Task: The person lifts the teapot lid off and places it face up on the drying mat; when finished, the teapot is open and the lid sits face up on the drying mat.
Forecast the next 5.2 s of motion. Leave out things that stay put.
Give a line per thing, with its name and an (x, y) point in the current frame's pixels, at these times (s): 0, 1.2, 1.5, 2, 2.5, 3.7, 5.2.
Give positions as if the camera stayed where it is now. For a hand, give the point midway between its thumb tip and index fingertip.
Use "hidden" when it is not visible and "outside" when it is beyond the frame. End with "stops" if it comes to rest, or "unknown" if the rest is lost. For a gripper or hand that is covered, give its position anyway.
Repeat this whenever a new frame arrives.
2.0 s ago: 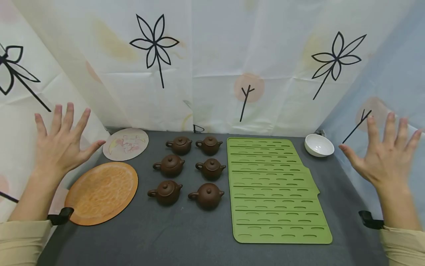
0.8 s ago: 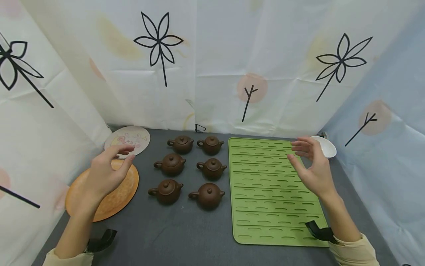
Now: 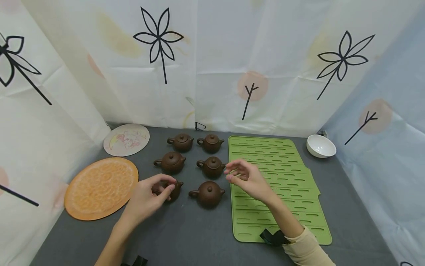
brown clay teapot lid: (210, 190) (208, 191) (208, 190) (217, 185) (243, 177) (288, 174) (301, 178)
left hand: (174, 186) (195, 193) stops
right hand: (226, 174) (207, 191) (207, 190) (220, 185) (247, 176) (289, 173) (301, 176)

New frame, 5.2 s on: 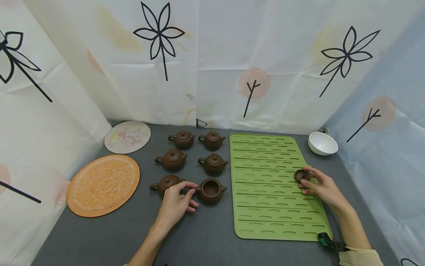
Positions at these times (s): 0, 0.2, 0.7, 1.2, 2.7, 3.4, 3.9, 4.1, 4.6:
brown clay teapot lid: (214, 159) (214, 159) (214, 159) (214, 159) (214, 159) (214, 160) (215, 159) (219, 158) (238, 159)
left hand: (196, 190) (196, 191) (197, 190) (196, 182) (199, 158) stops
right hand: (303, 174) (303, 175) (307, 176) (303, 171) (216, 157) (213, 159) (215, 157) (220, 157) (240, 158)

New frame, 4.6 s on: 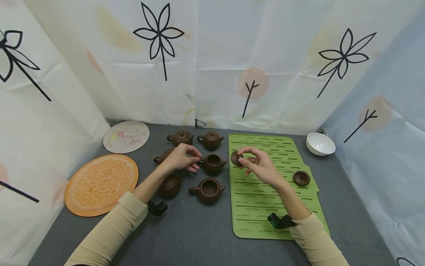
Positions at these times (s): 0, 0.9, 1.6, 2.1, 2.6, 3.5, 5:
brown clay teapot lid: (237, 158) (273, 160) (293, 156) (299, 158) (298, 161) stops
left hand: (199, 159) (199, 159) (199, 159) (199, 159) (199, 160) (200, 159) (200, 138)
right hand: (238, 158) (273, 156) (292, 155) (299, 157) (298, 160) (298, 159) (239, 134)

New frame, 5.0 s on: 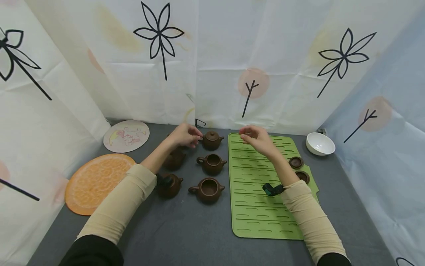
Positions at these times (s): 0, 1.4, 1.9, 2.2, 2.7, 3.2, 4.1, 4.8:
brown clay teapot lid: (212, 135) (211, 136) (215, 131) (223, 130) (246, 135) (277, 149) (287, 171) (282, 176)
right hand: (239, 134) (210, 133) (216, 129) (226, 129) (251, 134) (277, 144) (287, 170) (281, 175)

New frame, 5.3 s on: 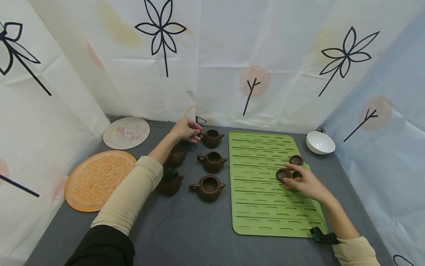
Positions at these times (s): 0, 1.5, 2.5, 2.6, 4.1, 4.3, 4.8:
brown clay teapot lid: hidden (183, 132) (183, 132) (182, 133) (191, 125) (199, 123) (235, 129)
left hand: (199, 130) (166, 129) (168, 132) stops
right hand: (284, 172) (224, 129) (182, 128) (181, 129) (190, 123) (200, 123) (237, 129)

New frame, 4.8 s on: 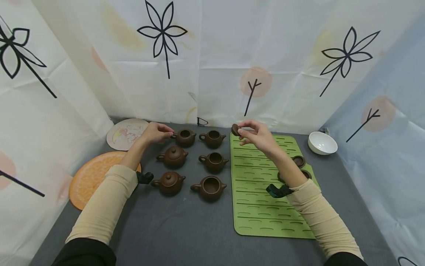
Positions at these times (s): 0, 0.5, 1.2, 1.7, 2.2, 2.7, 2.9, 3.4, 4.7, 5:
brown clay teapot lid: (236, 130) (270, 140) (284, 154) (283, 160) stops
right hand: (238, 129) (269, 136) (285, 151) (283, 157) (283, 159) (285, 157) (284, 155) (262, 146) (174, 145) (171, 150)

